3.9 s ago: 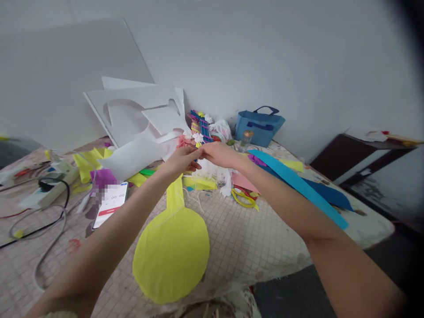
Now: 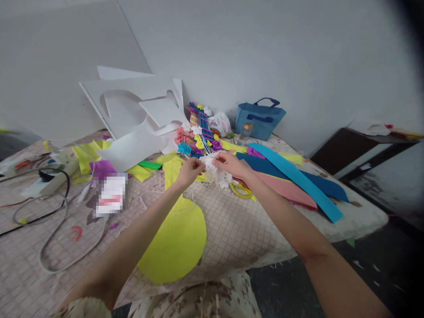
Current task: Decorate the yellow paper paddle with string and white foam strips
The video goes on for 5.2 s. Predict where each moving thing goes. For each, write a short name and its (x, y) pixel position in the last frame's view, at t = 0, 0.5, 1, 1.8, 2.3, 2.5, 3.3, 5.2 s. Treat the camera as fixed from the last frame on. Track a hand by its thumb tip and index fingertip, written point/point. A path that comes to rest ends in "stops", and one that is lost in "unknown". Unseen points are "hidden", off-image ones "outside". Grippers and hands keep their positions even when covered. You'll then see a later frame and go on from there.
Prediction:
white yarn bundle: (216, 171) (206, 167) (204, 168) (210, 172) (208, 171) (209, 171) (202, 172) (208, 176)
left hand: (206, 167)/(202, 169) (197, 162)/(194, 166) (193, 165)/(190, 167) (191, 166)/(191, 167) (190, 162)/(186, 167) (192, 157)/(188, 162) (195, 166)/(194, 165) unknown
right hand: (214, 162)/(216, 165) (209, 170)/(211, 166) (212, 165)/(209, 159) (199, 134)/(201, 134) (219, 122)/(219, 125) (213, 142)/(213, 144) (202, 160)/(203, 157) (228, 152)/(226, 146)

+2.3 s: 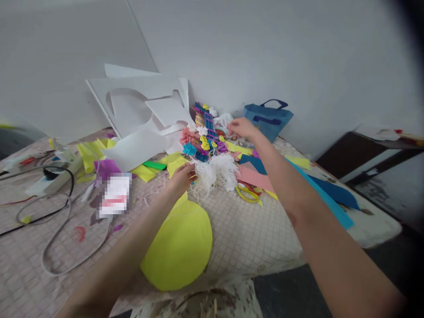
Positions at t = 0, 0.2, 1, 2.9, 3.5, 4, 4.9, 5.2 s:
white yarn bundle: (215, 174) (216, 174) (209, 175) (214, 178) (213, 178) (211, 181) (216, 185) (215, 184)
left hand: (197, 164)/(192, 169) (200, 159)/(195, 164) (202, 169)/(201, 167) unknown
right hand: (227, 124)/(226, 127) (220, 144)/(220, 146) (209, 162)/(210, 159) (235, 154)/(233, 149) (215, 162)/(210, 158) (208, 172)/(212, 168) (209, 163)/(213, 165) (211, 170)/(211, 164)

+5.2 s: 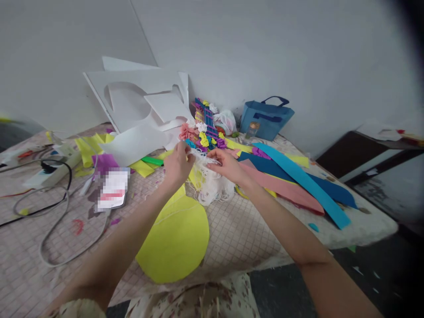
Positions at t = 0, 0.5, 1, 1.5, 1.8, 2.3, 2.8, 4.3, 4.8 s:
white yarn bundle: (213, 180) (211, 176) (215, 180) (229, 176) (231, 181) (230, 191) (228, 189) (229, 195) (229, 184)
left hand: (188, 157)/(188, 152) (182, 155)/(180, 153) (184, 156)/(175, 159) (159, 150)/(154, 153) (165, 150)/(161, 150) (151, 142)/(147, 126) (143, 141)/(139, 130) (185, 151)/(180, 153) unknown
right hand: (209, 165)/(209, 160) (217, 156)/(217, 156) (222, 164)/(221, 159) (240, 154)/(239, 158) (242, 156)/(239, 154) (194, 157)/(194, 164) (225, 157)/(223, 160) (194, 169)/(185, 161) (225, 142)/(225, 147)

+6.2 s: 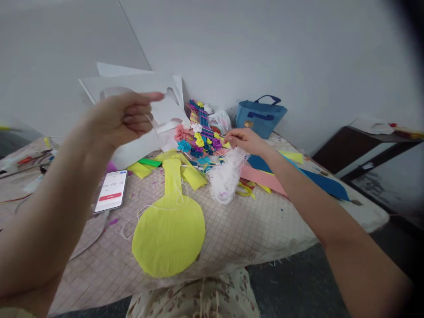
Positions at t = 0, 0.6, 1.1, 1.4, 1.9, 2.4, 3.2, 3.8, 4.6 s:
white yarn bundle: (226, 177) (221, 181) (219, 185) (218, 183) (216, 183) (214, 188) (212, 184) stops
left hand: (152, 107)/(157, 101) (156, 170)/(158, 170) (210, 170)/(206, 166) (202, 170)/(199, 172) (202, 168)/(192, 172) (206, 177)/(200, 178) (199, 172)/(191, 174) (196, 169)/(189, 172) (195, 169)/(188, 173)
right hand: (226, 139)/(225, 145) (224, 164)/(221, 154) (209, 173)/(204, 162) (224, 171)/(214, 163) (223, 149)/(222, 149) (206, 177)/(207, 172) (222, 166)/(223, 162) (205, 182)/(206, 173) (216, 177)/(213, 172)

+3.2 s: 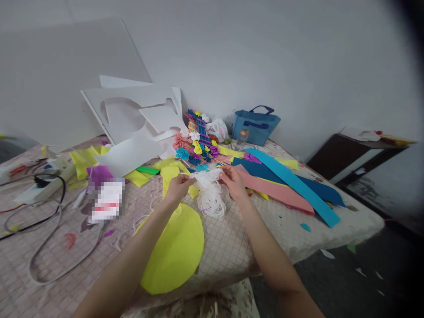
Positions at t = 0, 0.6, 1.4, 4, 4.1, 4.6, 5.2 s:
white yarn bundle: (211, 193) (210, 194) (209, 193) (234, 184) (235, 184) (234, 181) (233, 192)
left hand: (197, 180)/(190, 182) (194, 177)/(187, 181) (193, 177)/(187, 181) (189, 162)/(189, 159) (194, 160)/(194, 150) unknown
right hand: (220, 174)/(221, 170) (204, 190)/(205, 181) (214, 186)/(211, 181) (230, 127)/(227, 137) (218, 135)/(221, 142) (231, 147)/(233, 153) (219, 171)/(223, 173)

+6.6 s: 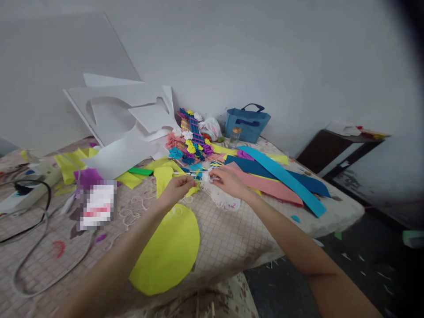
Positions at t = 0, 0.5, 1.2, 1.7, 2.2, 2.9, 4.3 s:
white yarn bundle: (222, 193) (221, 190) (220, 191) (219, 191) (211, 186) (209, 193) (216, 192)
left hand: (195, 183)/(193, 187) (191, 186)/(190, 191) (195, 185)/(193, 184) (196, 183)/(192, 184) (162, 169)/(158, 170) (186, 167)/(184, 164) (202, 181)/(196, 182)
right hand: (214, 181)/(210, 179) (220, 179)/(219, 179) (213, 176)/(214, 178) (211, 180)/(212, 184) (248, 163)/(248, 168) (185, 186)/(183, 184) (211, 172)/(212, 176)

